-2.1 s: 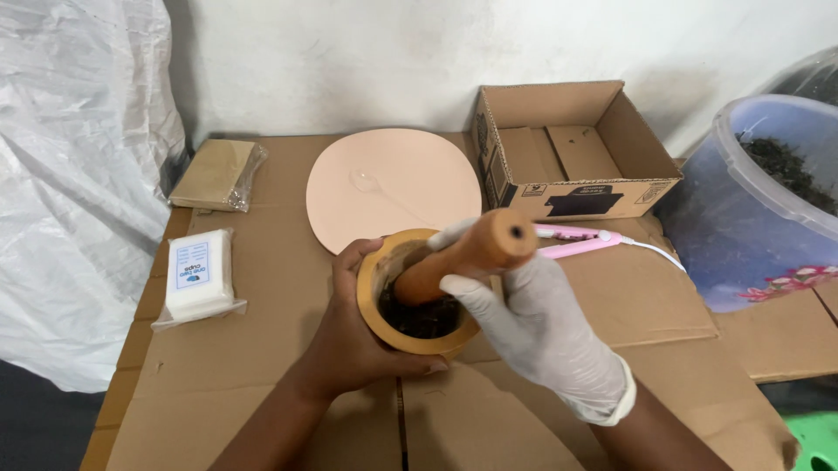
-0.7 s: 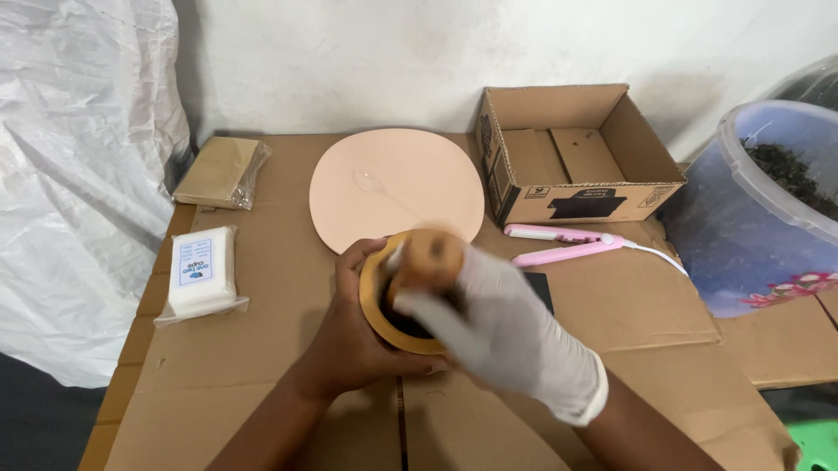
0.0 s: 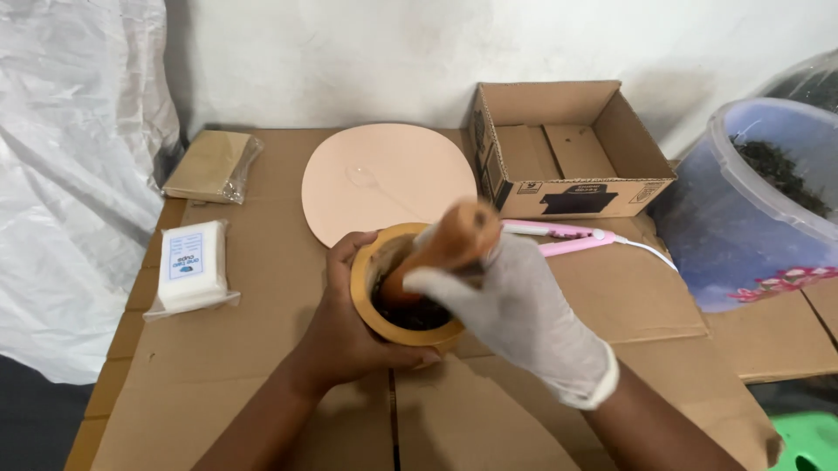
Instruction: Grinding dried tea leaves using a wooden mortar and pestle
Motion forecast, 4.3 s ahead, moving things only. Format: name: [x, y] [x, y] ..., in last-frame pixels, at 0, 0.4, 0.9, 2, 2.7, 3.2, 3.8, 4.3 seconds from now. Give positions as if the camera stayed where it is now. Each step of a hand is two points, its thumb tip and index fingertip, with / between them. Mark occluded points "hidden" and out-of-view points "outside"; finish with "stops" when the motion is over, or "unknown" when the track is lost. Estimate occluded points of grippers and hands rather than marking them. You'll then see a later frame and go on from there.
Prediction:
wooden pestle: [435, 255] [428, 250] [473, 230] [431, 246] [369, 307] [453, 260] [398, 274] [443, 251]
right hand: [409, 279]/[411, 257] [394, 275]/[416, 277] [447, 246]/[450, 232] [417, 207]/[429, 203] [358, 244]/[371, 231] [413, 250]/[425, 256] [353, 291]/[363, 286] [427, 202]/[444, 210]

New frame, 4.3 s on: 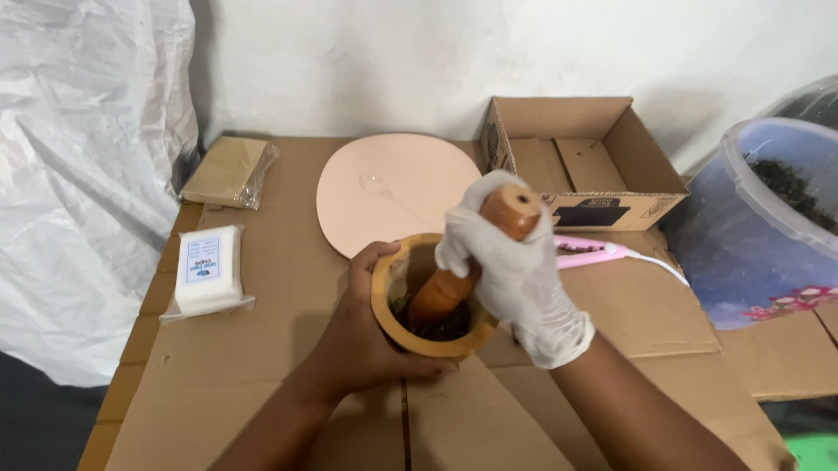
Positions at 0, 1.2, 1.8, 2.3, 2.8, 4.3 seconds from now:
wooden pestle: [463, 264] [448, 253] [460, 262] [480, 281] [474, 248] [447, 248]
right hand: [448, 215]/[466, 223] [407, 226]/[421, 227] [417, 230]/[439, 239] [450, 253]/[475, 258] [440, 212]/[453, 215] [421, 206]/[439, 211]

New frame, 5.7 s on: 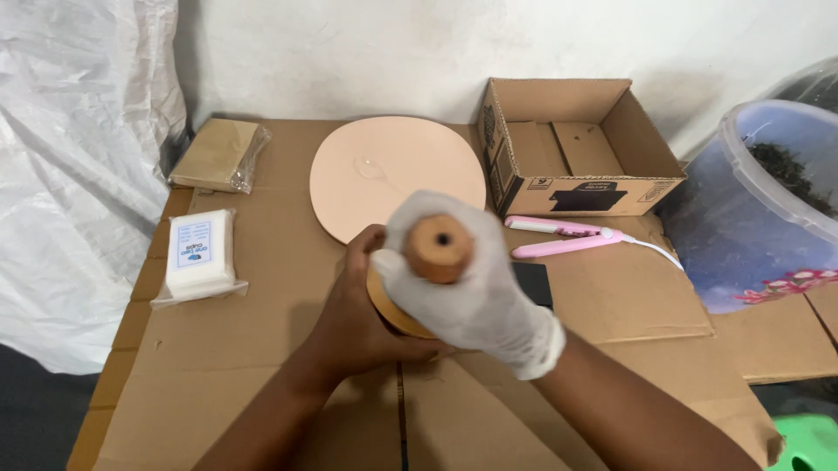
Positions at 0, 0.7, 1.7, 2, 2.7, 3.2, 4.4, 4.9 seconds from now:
wooden pestle: [436, 259] [504, 239] [431, 220] [424, 252] [467, 245] [453, 265] [471, 257] [426, 269]
right hand: [379, 254]/[395, 253] [455, 211]/[480, 217] [403, 161]/[425, 171] [379, 220]/[401, 229] [442, 200]/[457, 208] [419, 234]/[433, 244] [445, 228]/[457, 231] [371, 267]/[388, 261]

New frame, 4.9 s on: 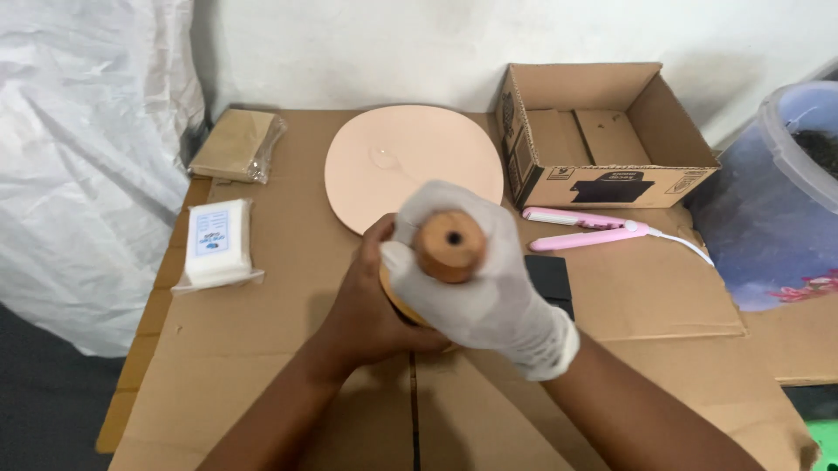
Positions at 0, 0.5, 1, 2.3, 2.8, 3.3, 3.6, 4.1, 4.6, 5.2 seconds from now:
wooden pestle: [445, 256] [454, 241] [561, 229] [480, 243] [471, 259] [472, 244] [439, 254] [460, 255] [468, 260] [470, 205]
right hand: [389, 253]/[406, 247] [422, 193]/[438, 209] [537, 179]/[568, 196] [449, 204]/[465, 208] [429, 229]/[445, 230] [434, 205]/[449, 209] [399, 223]/[414, 228] [417, 227]/[432, 235] [420, 234]/[436, 233] [469, 147]/[485, 158]

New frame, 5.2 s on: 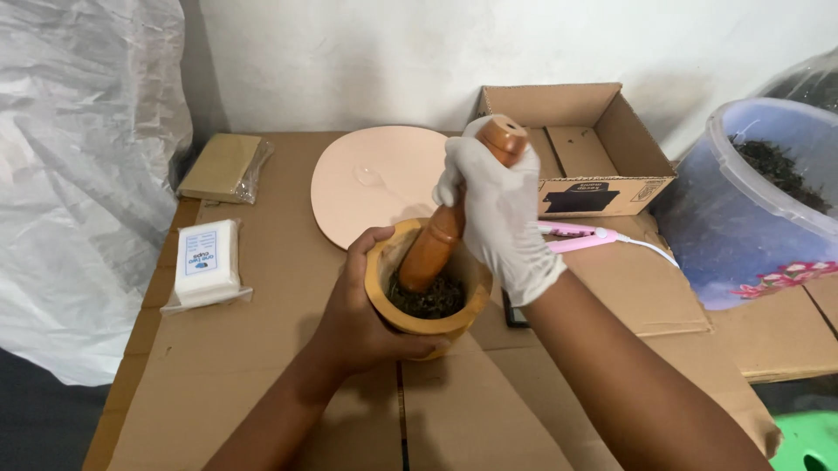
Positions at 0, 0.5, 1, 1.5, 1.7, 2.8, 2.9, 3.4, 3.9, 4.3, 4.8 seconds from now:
wooden pestle: [450, 213] [453, 221] [450, 235] [498, 243] [470, 240] [441, 248] [458, 246] [432, 241] [485, 256] [460, 224] [432, 236]
right hand: [447, 161]/[462, 170] [433, 166]/[448, 175] [430, 188]/[450, 198] [469, 198]/[493, 205] [434, 204]/[451, 206] [385, 223]/[407, 236] [413, 215]/[430, 226] [392, 209]/[408, 214] [464, 210]/[480, 220] [428, 183]/[444, 179] [394, 198]/[412, 205]

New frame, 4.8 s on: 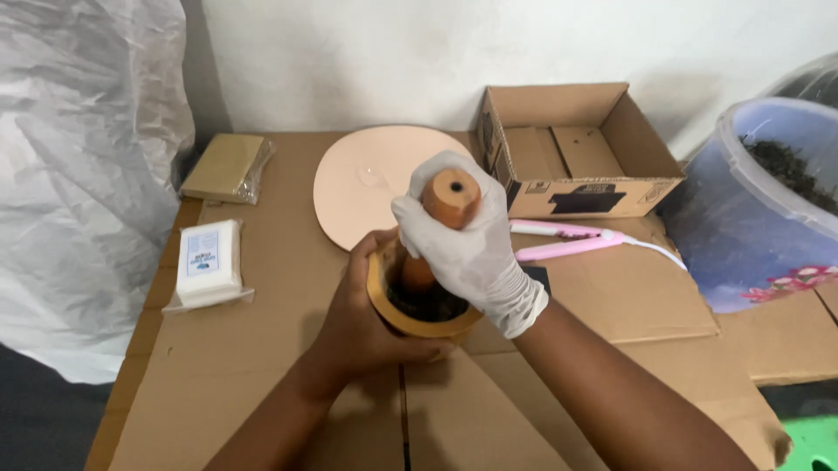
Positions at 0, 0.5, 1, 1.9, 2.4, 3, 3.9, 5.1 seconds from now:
wooden pestle: [433, 235] [463, 223] [473, 240] [428, 252] [469, 266] [442, 261] [451, 243] [468, 284]
left hand: [442, 350]/[387, 233] [442, 350]/[392, 234] [444, 357]/[390, 239] [442, 358]/[381, 238] [441, 364]/[391, 240] [441, 365]/[392, 237] [445, 361]/[395, 240] [442, 368]/[392, 242]
right hand: [395, 197]/[414, 204] [436, 176]/[452, 180] [442, 201]/[461, 205] [388, 228]/[405, 226] [437, 237]/[457, 244] [409, 226]/[428, 223] [423, 209]/[429, 206] [429, 267]/[447, 264]

